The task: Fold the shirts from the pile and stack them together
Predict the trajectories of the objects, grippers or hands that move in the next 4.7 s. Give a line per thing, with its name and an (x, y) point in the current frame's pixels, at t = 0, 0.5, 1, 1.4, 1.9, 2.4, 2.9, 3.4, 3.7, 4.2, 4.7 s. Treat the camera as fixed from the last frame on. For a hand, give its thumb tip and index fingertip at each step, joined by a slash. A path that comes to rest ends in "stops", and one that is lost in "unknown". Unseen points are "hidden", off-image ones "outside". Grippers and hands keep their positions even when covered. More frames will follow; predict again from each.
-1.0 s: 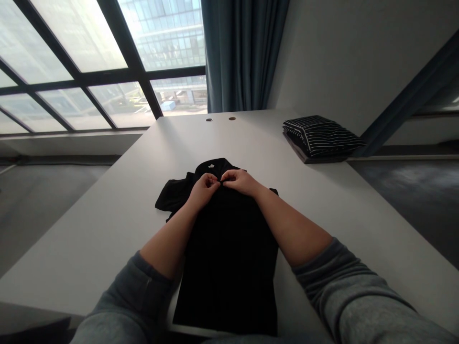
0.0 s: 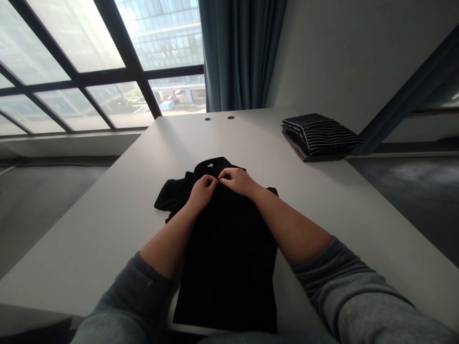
left hand: (217, 181)/(217, 184) (217, 181)/(217, 183) (216, 180)/(217, 179) (217, 184)/(219, 181) (216, 184)/(218, 185) (217, 186)/(218, 186) (216, 187)/(216, 185) (220, 183)/(214, 181) (220, 183)/(212, 180) (216, 180)/(208, 179) (217, 179)/(211, 175)

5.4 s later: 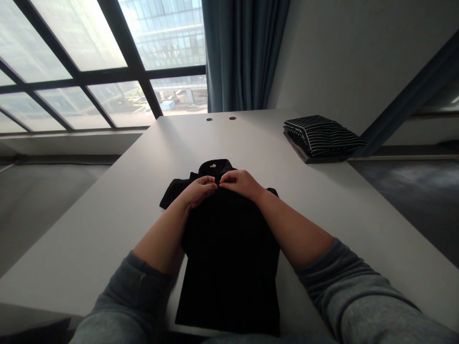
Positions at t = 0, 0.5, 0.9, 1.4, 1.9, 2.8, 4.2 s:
left hand: (220, 187)/(216, 182) (213, 191)/(219, 186) (214, 192)/(217, 187) (208, 181)/(208, 182) (215, 175)/(213, 185) (218, 183)/(221, 180) (222, 184)/(220, 181)
right hand: (221, 185)/(220, 184) (228, 182)/(221, 173) (231, 174)/(228, 173) (233, 172)/(233, 171) (227, 180)/(224, 181) (224, 181)/(218, 178) (223, 179)/(221, 180)

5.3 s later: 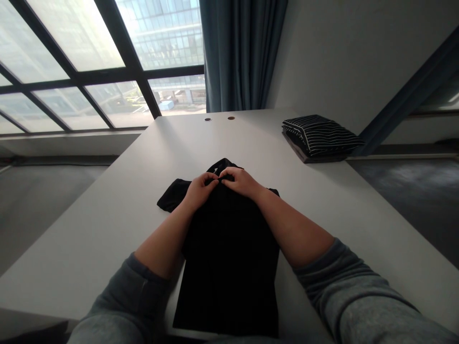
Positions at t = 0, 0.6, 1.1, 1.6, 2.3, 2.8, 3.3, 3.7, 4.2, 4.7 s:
left hand: (217, 181)/(218, 180) (216, 180)/(217, 179) (215, 181)/(217, 181) (216, 183)/(218, 182) (215, 186)/(215, 187) (216, 189)/(217, 188) (214, 188)/(216, 190) (213, 187)/(211, 187) (216, 186)/(217, 186) (217, 190)/(220, 188)
right hand: (223, 181)/(218, 179) (222, 181)/(218, 180) (220, 182)/(216, 180) (221, 181)/(217, 179) (221, 184)/(219, 184) (222, 188)/(218, 185) (223, 187)/(217, 185) (220, 185)/(216, 183) (221, 184)/(218, 183) (229, 187)/(224, 187)

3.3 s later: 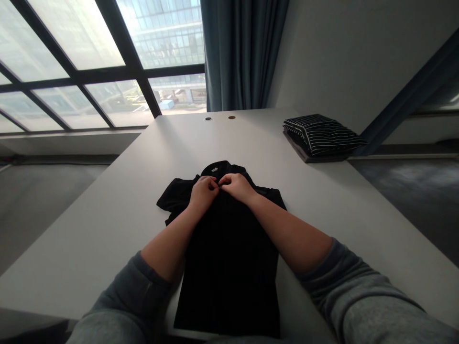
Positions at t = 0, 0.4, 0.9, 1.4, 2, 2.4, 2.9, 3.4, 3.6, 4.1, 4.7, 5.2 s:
left hand: (215, 189)/(217, 190) (214, 188)/(212, 187) (217, 186)/(218, 186) (217, 190)/(220, 188) (220, 184)/(220, 189) (220, 185)/(221, 186) (221, 187)/(220, 186) (219, 184)/(215, 184) (218, 185)/(216, 181) (221, 183)/(220, 181) stops

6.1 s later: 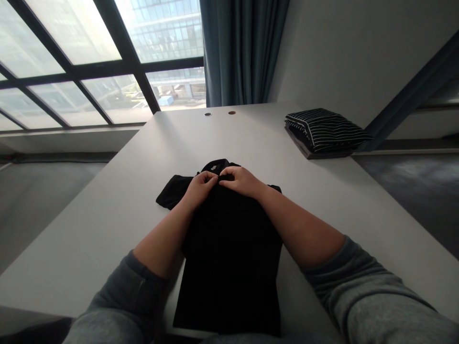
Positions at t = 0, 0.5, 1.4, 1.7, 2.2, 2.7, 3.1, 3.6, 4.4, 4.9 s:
left hand: (219, 178)/(218, 180) (220, 179)/(217, 176) (201, 169)/(201, 173) (205, 167)/(203, 175) (211, 172)/(209, 172) (217, 174)/(217, 173) (218, 174)/(217, 176) stops
right hand: (221, 182)/(219, 179) (223, 178)/(220, 177) (238, 168)/(234, 167) (239, 168)/(236, 167) (231, 172)/(227, 171) (223, 176)/(222, 174) (222, 177)/(218, 176) stops

